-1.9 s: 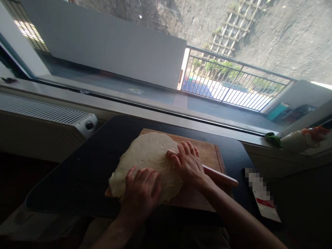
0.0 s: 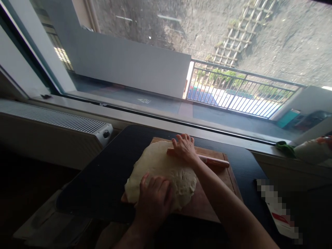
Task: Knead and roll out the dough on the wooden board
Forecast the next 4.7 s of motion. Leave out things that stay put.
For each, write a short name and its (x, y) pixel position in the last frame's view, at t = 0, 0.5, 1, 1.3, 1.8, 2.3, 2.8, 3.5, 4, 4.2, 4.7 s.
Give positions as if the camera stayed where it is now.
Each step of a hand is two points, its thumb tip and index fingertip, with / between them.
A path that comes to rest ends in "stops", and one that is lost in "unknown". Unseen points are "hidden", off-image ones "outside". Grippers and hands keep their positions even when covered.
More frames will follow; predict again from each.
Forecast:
flat sheet of dough: (162, 172) (162, 173) (161, 173) (163, 175) (162, 174) (160, 174) (164, 176) (178, 165) (173, 163) (171, 162) (168, 166)
wooden rolling pin: (199, 158) (198, 157) (197, 164) (198, 157) (212, 161) (221, 162) (221, 163) (222, 162) (219, 161) (219, 160) (211, 169)
left hand: (170, 190)/(173, 188) (170, 189)/(173, 186) (171, 190)/(173, 187) (167, 169)/(168, 168) (174, 144)/(175, 141) (179, 153)/(182, 147) (181, 158)/(182, 155) (188, 159)/(186, 150) (176, 187)/(173, 181) (170, 178)/(171, 178) (172, 199)/(172, 186)
right hand: (173, 142)/(175, 139) (173, 142)/(175, 138) (171, 148)/(174, 141) (181, 137)/(182, 134) (219, 170)/(218, 168) (223, 169)/(223, 166) (223, 169)/(223, 165) (223, 169)/(224, 166) (222, 170)/(222, 165) (222, 169)/(223, 165) (210, 170)/(209, 167)

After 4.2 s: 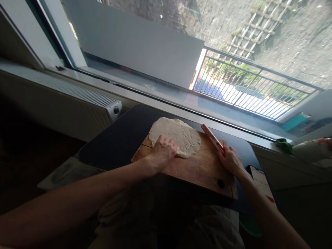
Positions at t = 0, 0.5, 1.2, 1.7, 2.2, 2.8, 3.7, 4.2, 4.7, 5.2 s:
wooden rolling pin: (218, 144) (210, 148) (209, 151) (208, 152) (210, 146) (208, 150) (208, 152) (208, 151) (208, 147) (208, 151)
left hand: (172, 149)/(173, 150) (174, 164)/(174, 155) (174, 153)/(174, 152) stops
right hand: (219, 151)/(221, 149) (209, 148)/(208, 147) (188, 140)/(193, 132) (187, 140)/(190, 132) (192, 132)/(195, 128) (189, 138)/(192, 131) (188, 129)/(190, 124) (189, 128)/(192, 124) (195, 127)/(198, 123) (195, 131)/(196, 125)

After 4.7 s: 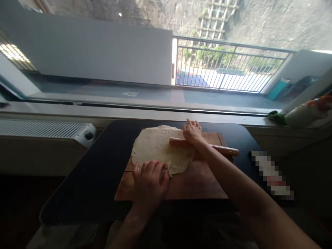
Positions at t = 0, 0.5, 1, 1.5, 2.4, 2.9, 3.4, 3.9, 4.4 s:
flat sheet of dough: (161, 149) (163, 150) (163, 150) (163, 151) (160, 152) (158, 152) (155, 153) (158, 151) (152, 152)
wooden rolling pin: (204, 147) (206, 152) (205, 158) (205, 152) (205, 150) (205, 147) (208, 148) (208, 147) (180, 137)
left hand: (167, 172)/(168, 168) (169, 172)/(168, 167) (169, 172)/(168, 167) (162, 165)/(162, 160) (146, 135)/(143, 135) unknown
right hand: (184, 130)/(186, 124) (185, 135)/(185, 127) (185, 139)/(182, 130) (184, 136)/(184, 126) (209, 155)/(209, 152) (210, 153)/(211, 154) (211, 153)/(213, 154) (211, 155)/(212, 155) (179, 143)/(180, 139)

